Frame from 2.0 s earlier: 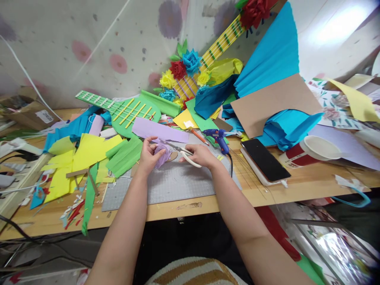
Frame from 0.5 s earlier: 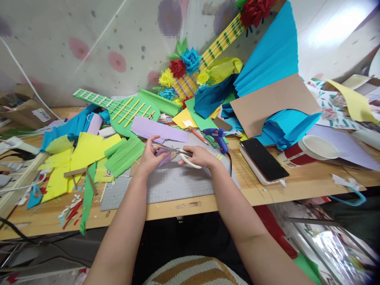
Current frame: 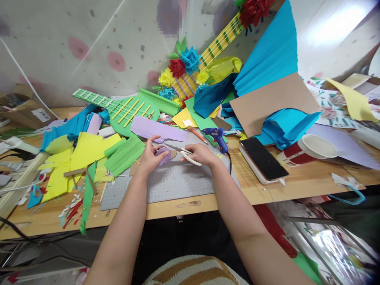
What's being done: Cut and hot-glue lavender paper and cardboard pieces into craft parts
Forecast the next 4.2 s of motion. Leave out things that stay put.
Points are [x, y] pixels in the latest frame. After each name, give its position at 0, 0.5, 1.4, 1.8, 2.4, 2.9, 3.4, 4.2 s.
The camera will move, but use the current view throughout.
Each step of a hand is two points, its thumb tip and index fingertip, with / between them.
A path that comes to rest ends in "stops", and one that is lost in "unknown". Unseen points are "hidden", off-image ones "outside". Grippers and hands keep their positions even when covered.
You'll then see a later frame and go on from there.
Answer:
white-handled scissors: [181, 151] [182, 146] [189, 135] [184, 135] [175, 150] stops
small lavender paper piece: [164, 153] [166, 153] [171, 146] [172, 142] [150, 137] stops
right hand: [180, 157]/[187, 157] [178, 153]/[184, 151] [176, 144]/[180, 143] [174, 148]/[180, 144] [172, 158]/[181, 155] [172, 157]/[181, 155] [172, 155]/[182, 153] [173, 154]/[182, 153]

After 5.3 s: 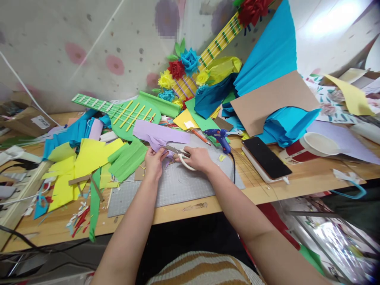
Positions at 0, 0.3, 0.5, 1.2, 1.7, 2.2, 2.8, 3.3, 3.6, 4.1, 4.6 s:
white-handled scissors: [180, 153] [179, 153] [179, 152] [181, 153] [189, 145] [187, 134] [190, 145] [183, 136] [185, 136] [190, 143] [195, 154]
small lavender paper piece: [156, 142] [156, 143] [157, 143] [157, 141] [161, 140] [175, 149] [172, 151] [171, 146] [172, 146] [167, 145] [169, 145]
left hand: [165, 147]/[159, 145] [165, 148]/[159, 146] [165, 148]/[159, 146] [166, 148]/[158, 145] [165, 146]/[161, 144] [170, 152]/[168, 144] [168, 147]/[163, 144] [171, 148]/[167, 145] [175, 150]/[171, 149] [172, 150]/[165, 144] [172, 151]/[164, 146]
right hand: [177, 158]/[185, 156] [176, 158]/[185, 157] [175, 158]/[184, 157] [177, 159]/[185, 158] [183, 150]/[192, 153] [179, 150]/[183, 146] [187, 153]/[192, 153] [177, 155]/[181, 146] [177, 150]/[182, 146] [185, 152]/[192, 150] [194, 165]/[202, 158]

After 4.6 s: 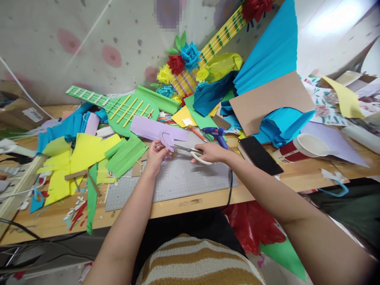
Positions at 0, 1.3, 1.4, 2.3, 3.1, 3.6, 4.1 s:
right hand: [191, 162]/[199, 156] [186, 161]/[194, 155] [185, 160]/[193, 154] [184, 157]/[192, 151] [190, 157]/[198, 152] stops

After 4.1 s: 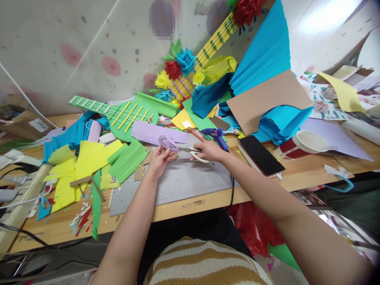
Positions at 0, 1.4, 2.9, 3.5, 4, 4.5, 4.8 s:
small lavender paper piece: [168, 143] [170, 145] [170, 145] [169, 149] [167, 151] stops
right hand: [190, 159]/[199, 155] [192, 160]/[201, 155] [190, 160]/[199, 155] [195, 160]/[202, 156] [189, 160]/[198, 156] [185, 162]/[195, 159] [181, 161]/[193, 163]

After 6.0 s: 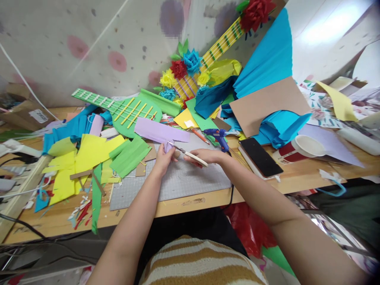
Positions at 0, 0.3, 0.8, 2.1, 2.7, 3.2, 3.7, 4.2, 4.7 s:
white-handled scissors: [186, 154] [187, 151] [186, 150] [187, 150] [188, 150] [188, 150] [190, 151] [186, 144] [189, 146]
left hand: [178, 147]/[171, 146] [175, 143]/[171, 147] [177, 144]/[173, 147] [177, 147]/[176, 149] [177, 148]/[176, 149] [176, 145]/[175, 148] [173, 143]/[173, 147] [166, 141]/[165, 142] [168, 143]/[165, 143]
right hand: [182, 159]/[195, 164] [183, 158]/[196, 163] [181, 155]/[194, 162] [184, 157]/[193, 159] [183, 156]/[194, 159] [183, 155]/[194, 158] [188, 160]/[199, 159] [188, 151]/[193, 148] [192, 150]/[195, 147]

